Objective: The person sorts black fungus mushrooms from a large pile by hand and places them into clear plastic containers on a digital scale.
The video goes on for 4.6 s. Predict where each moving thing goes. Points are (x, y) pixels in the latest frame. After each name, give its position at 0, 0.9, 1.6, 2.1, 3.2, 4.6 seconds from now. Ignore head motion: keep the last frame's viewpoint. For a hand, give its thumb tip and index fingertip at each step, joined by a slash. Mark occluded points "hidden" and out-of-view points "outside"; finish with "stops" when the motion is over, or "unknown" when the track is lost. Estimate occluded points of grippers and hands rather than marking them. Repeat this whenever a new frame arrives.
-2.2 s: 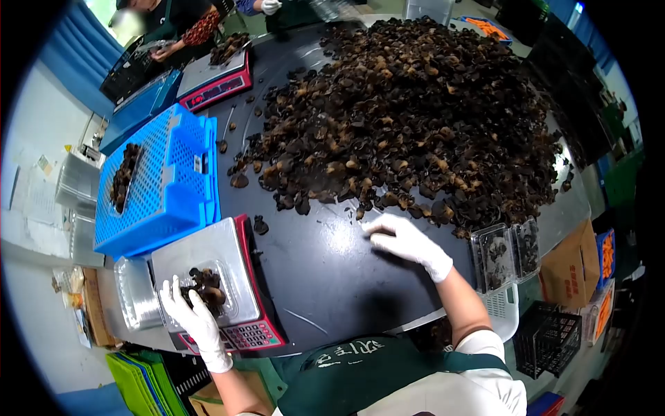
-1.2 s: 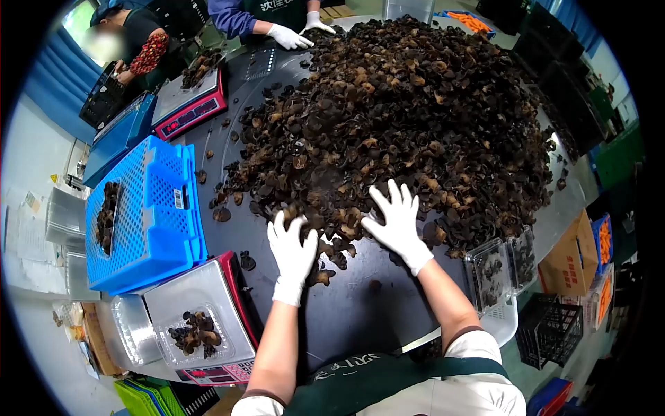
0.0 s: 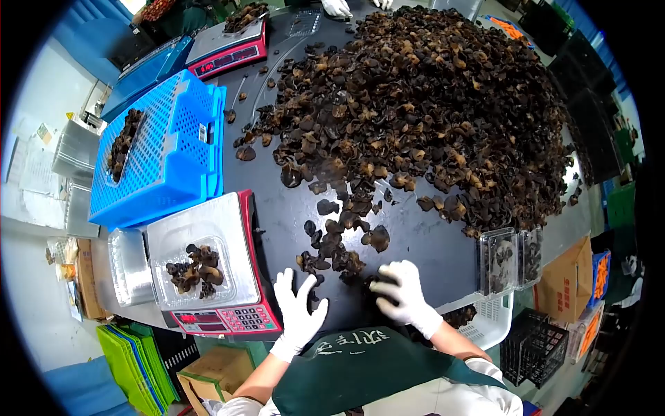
left hand: (324, 302)/(312, 278) (307, 293)/(307, 283) (316, 274)/(316, 259) (306, 281)/(304, 275) (339, 283)/(338, 278) (390, 300)/(405, 281)
right hand: (378, 299)/(372, 285) (338, 227)/(328, 219) (396, 293)/(395, 289) (369, 263)/(364, 257) (343, 226)/(343, 229) (444, 259)/(443, 256)

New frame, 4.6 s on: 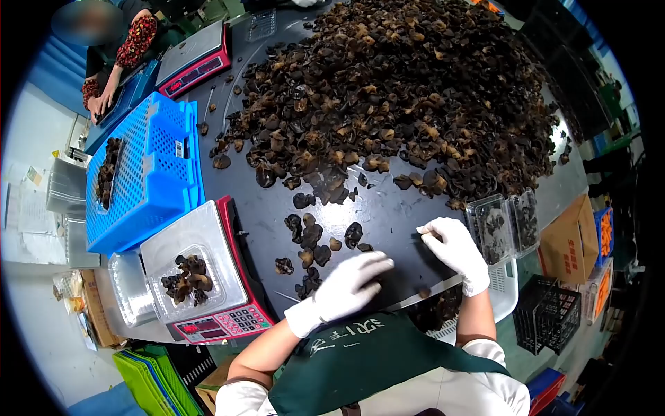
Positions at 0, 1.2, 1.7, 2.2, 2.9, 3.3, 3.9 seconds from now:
handful of black fungus: (311, 256) (311, 256) (311, 256) (298, 282) (296, 298) (300, 301) (284, 287)
left hand: (374, 285)/(386, 263) (329, 306)/(321, 288) (367, 316)/(375, 303) (303, 293)/(295, 272) (312, 308)/(291, 286) (311, 306)/(303, 293) (294, 293)/(286, 279)
right hand: (426, 236)/(425, 233) (385, 267)/(383, 263) (404, 283)/(403, 272) (332, 292)/(315, 269) (365, 260)/(363, 257) (326, 302)/(315, 293) (395, 300)/(394, 292)

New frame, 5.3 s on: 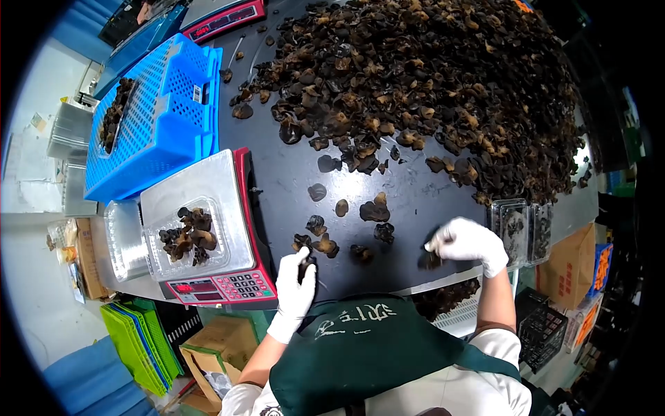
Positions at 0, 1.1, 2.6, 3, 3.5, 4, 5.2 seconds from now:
handful of black fungus: (306, 264) (325, 200) (342, 243) (338, 268) (141, 257) (155, 252) hidden
left hand: (311, 268)/(306, 251) (320, 204)/(321, 183) (356, 240)/(362, 228) (341, 246)/(350, 242) (144, 245)/(129, 236) (170, 249)/(142, 228) (334, 242)/(331, 230)
right hand: (440, 252)/(433, 248) (344, 213)/(341, 200) (335, 261)/(352, 211) (347, 242)/(351, 208) (369, 237)/(364, 217) (367, 236)/(359, 223) (413, 214)/(411, 203)

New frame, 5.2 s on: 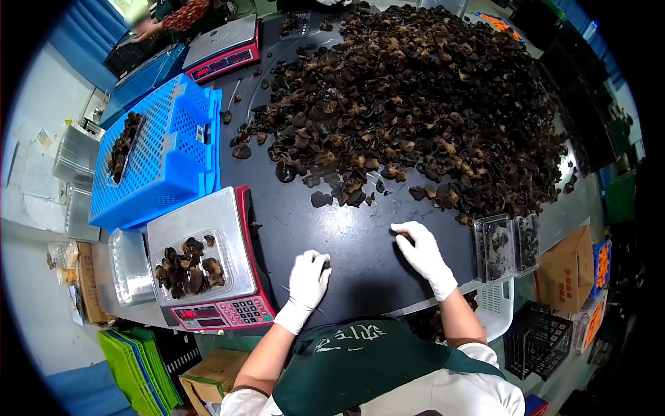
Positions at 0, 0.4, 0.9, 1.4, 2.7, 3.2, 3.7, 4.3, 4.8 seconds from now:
small black fungus piece: (326, 264) (323, 261) (289, 259) hidden hidden hidden hidden hidden hidden
handful of black fungus: hidden hidden hidden (338, 226) (318, 270) (308, 266) (365, 261) (335, 279) (325, 288)
left hand: (328, 270)/(325, 258) (319, 257)/(324, 250) (299, 248)/(302, 242) (324, 246)/(340, 233) (309, 301)/(302, 278) (290, 272)/(294, 255) (308, 262)/(308, 247) (323, 259)/(342, 254) (327, 285)/(333, 277)
right hand: (398, 239)/(396, 229) (375, 191)/(373, 180) (319, 203)/(314, 179) (352, 240)/(349, 210) (348, 251)/(339, 239) (328, 267)/(327, 257) (367, 245)/(354, 252) (323, 295)/(327, 254) (321, 308)/(323, 256)

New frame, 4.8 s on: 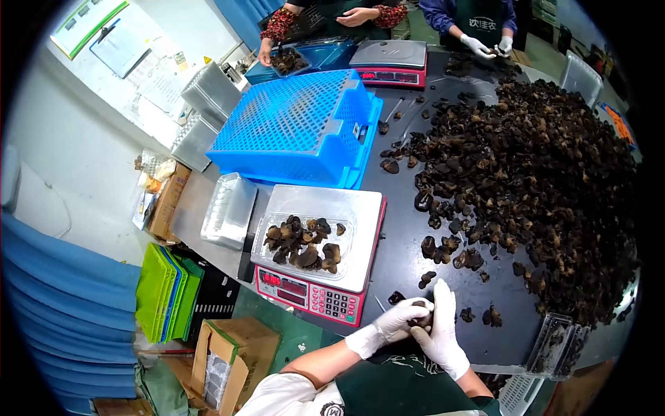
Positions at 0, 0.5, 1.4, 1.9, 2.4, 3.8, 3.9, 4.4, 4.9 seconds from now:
handful of black fungus: (422, 315) (309, 235) hidden hidden hidden hidden hidden hidden hidden
clump of brown-black fungus: hidden hidden (447, 320) (447, 320) (447, 326) (438, 307) (430, 309) (397, 298) (293, 249)
left hand: (424, 313)/(431, 308) (334, 249)/(330, 221) (329, 250)/(330, 238) (446, 363)/(460, 346) (432, 333)/(437, 307) (419, 331)/(426, 312) (421, 326)/(425, 300) (389, 306)/(390, 289) (300, 255)/(288, 235)
right hand: (408, 330)/(436, 287) (433, 319)/(444, 292) (463, 317)/(468, 298) (511, 323)/(517, 310) (458, 320)/(448, 309) (442, 310)/(442, 295) (440, 311)/(437, 297) (440, 306)/(434, 297) (435, 297)/(434, 284)

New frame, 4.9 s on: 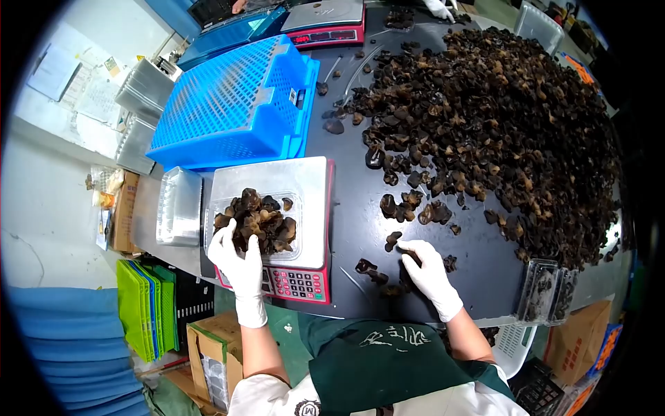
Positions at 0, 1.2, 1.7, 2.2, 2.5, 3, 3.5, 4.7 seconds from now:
clear plastic container of black fungus: (256, 224) (254, 228) (264, 233) (264, 235) (254, 239) (265, 232) stops
left hand: (251, 241)/(232, 222) (271, 235)/(251, 203) (286, 243)/(257, 207) (294, 256)/(266, 208) (230, 244)/(209, 226) (274, 243)/(261, 226) (404, 326)/(413, 294) (381, 319)/(386, 305)
right hand: (405, 259)/(401, 245) (333, 226)/(331, 215) (375, 242)/(376, 239) (293, 245)/(280, 211) (348, 218)/(343, 196) (381, 244)/(375, 231) (464, 264)/(463, 252) (389, 205)/(388, 198)

